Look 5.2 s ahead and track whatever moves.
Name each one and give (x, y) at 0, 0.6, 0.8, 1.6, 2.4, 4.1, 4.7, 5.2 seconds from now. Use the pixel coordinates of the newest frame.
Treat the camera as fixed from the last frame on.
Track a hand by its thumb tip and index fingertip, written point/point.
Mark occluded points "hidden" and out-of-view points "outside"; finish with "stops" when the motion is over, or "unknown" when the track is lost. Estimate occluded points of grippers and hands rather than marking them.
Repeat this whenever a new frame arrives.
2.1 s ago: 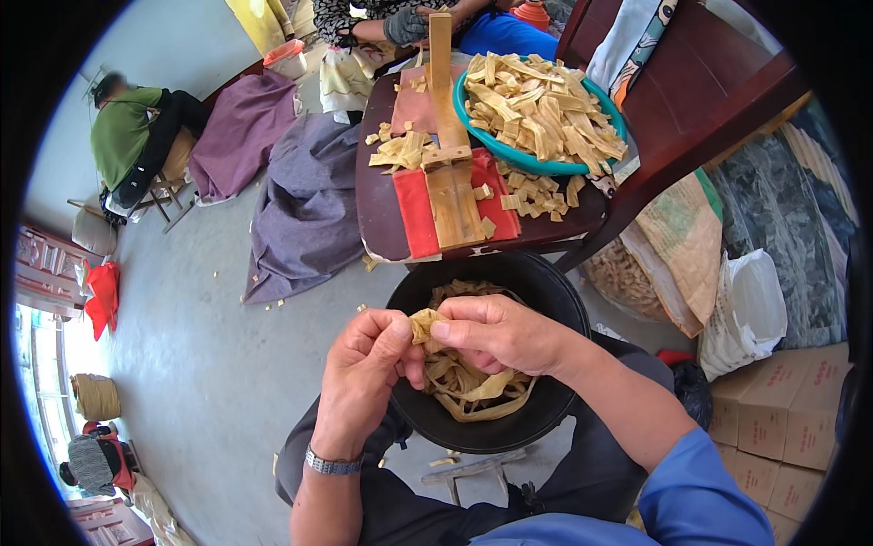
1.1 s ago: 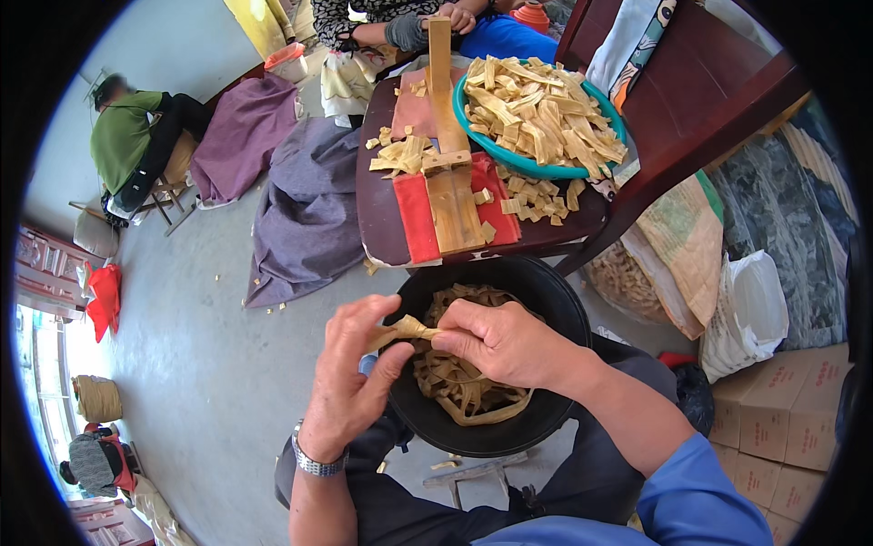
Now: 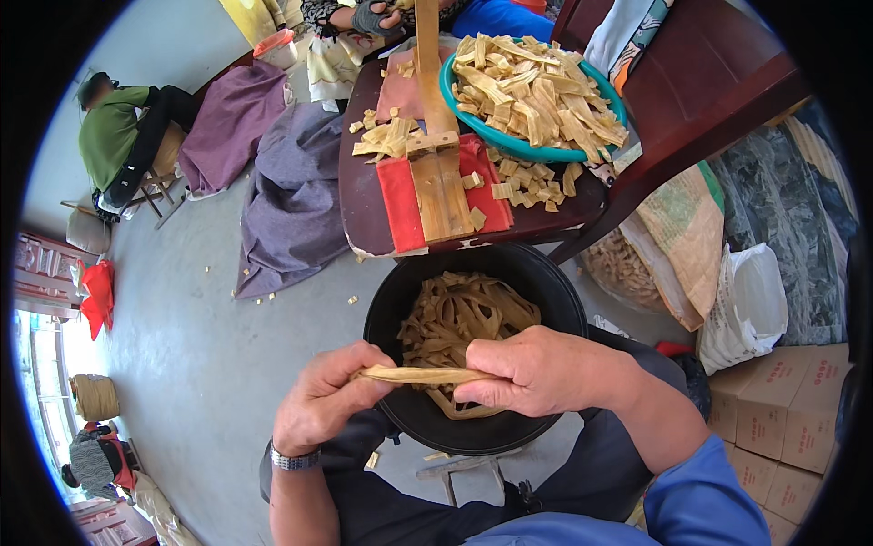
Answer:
long pale yellow tofu skin strip: (430, 375) (485, 261) (473, 242) (439, 278) (439, 317) (460, 360) (473, 355) (469, 300)
left hand: (380, 384)/(382, 375) (413, 325)/(424, 307) (387, 306)/(394, 285) (447, 337)/(456, 312) (426, 347)/(436, 315) (477, 374)/(463, 351) (475, 370)/(460, 372) (469, 302)/(456, 323)
right hand: (462, 404)/(495, 385) (504, 288)/(476, 305) (500, 272)/(497, 281) (460, 326)/(434, 291) (451, 325)/(452, 310) (467, 364)/(474, 362) (494, 358)/(487, 344) (473, 324)/(461, 278)

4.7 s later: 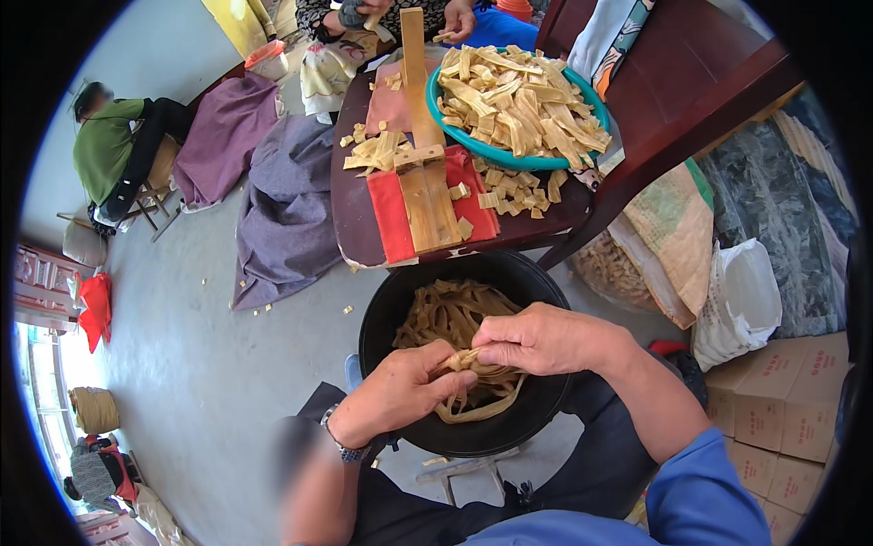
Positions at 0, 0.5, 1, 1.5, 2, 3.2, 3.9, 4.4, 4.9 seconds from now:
long pale yellow tofu skin strip: (465, 360) (459, 307) (452, 258) (448, 202) (453, 213) (448, 232) (425, 393) (422, 340) (452, 336)
left hand: (467, 374)/(453, 376) (459, 310)/(447, 330) (423, 256)/(418, 258) (408, 188)/(411, 194) (403, 205)/(402, 217) (405, 220)/(401, 226) (428, 282)/(466, 305) (476, 367)/(483, 348) (433, 345)/(434, 305)
right hand: (485, 362)/(478, 349) (463, 330)/(451, 286) (477, 269)/(475, 244) (473, 215)/(488, 220) (467, 211)/(485, 230) (473, 232)/(471, 232) (437, 402)/(411, 395) (443, 366)/(440, 346) (454, 309)/(450, 331)

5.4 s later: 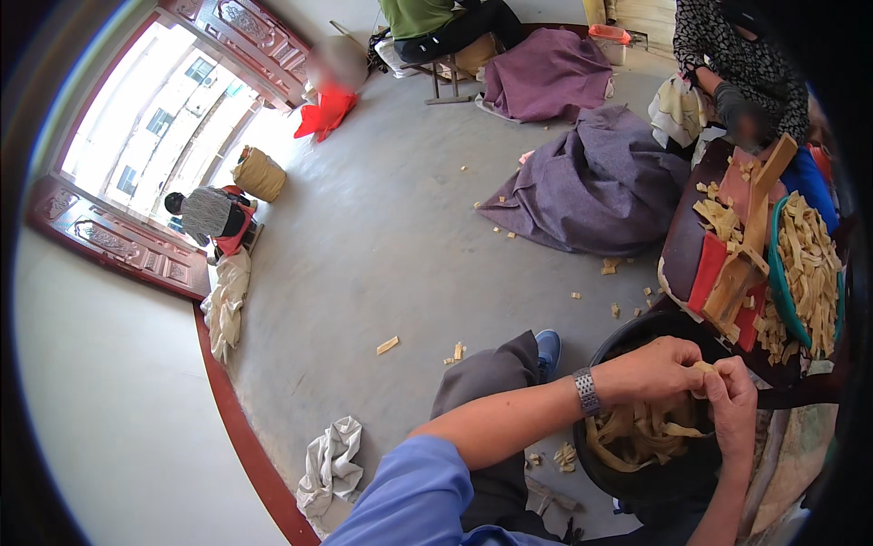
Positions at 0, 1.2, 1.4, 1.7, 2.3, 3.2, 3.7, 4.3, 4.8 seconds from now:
long pale yellow tofu skin strip: (704, 370) (679, 360) (684, 364) (675, 391) (615, 471) (719, 375) (698, 375) (701, 380) (692, 392)
left hand: (698, 381)/(694, 380) (677, 318)/(651, 335) (672, 305)/(647, 318) (663, 399)/(677, 385) (608, 481)/(580, 470) (693, 409)/(705, 393) (692, 378)/(700, 387) (686, 386)/(700, 363) (666, 417)/(696, 401)
right hand: (707, 375)/(709, 379) (700, 376)/(686, 391) (698, 386)/(692, 397) (682, 393)/(686, 398) (625, 484)/(632, 488) (705, 420)/(717, 373) (698, 400)/(698, 381) (701, 399)/(704, 382) (700, 395)/(704, 398)

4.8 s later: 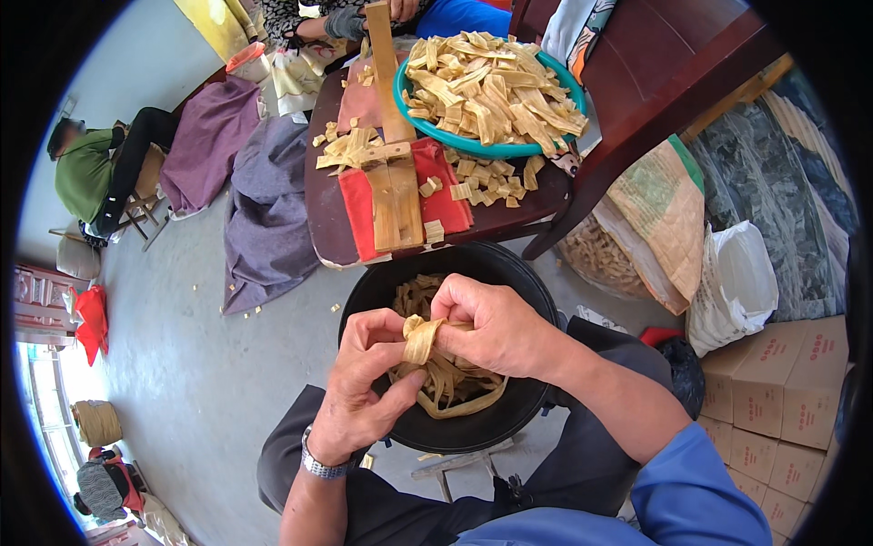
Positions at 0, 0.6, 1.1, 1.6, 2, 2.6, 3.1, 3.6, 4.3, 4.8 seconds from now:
long pale yellow tofu skin strip: (421, 339) (469, 392) (432, 376) (442, 381) (434, 369) (445, 419) (432, 275) (407, 193) (412, 226) (417, 222)
left hand: (420, 380)/(425, 347) (450, 419)/(428, 419) (446, 392)/(437, 357) (453, 399)/(427, 402) (451, 376)/(436, 385) (453, 439)/(449, 432) (396, 274)/(400, 282) (372, 191)/(373, 192) (398, 221)/(394, 213) (376, 216)/(369, 216)
right hand: (432, 333)/(447, 324) (478, 400)/(478, 382) (431, 382)/(450, 371) (457, 382)/(484, 377) (450, 379)/(428, 340) (476, 420)/(489, 408) (447, 291)/(449, 270) (428, 194)/(435, 185) (409, 247)/(415, 233) (443, 225)/(438, 219)

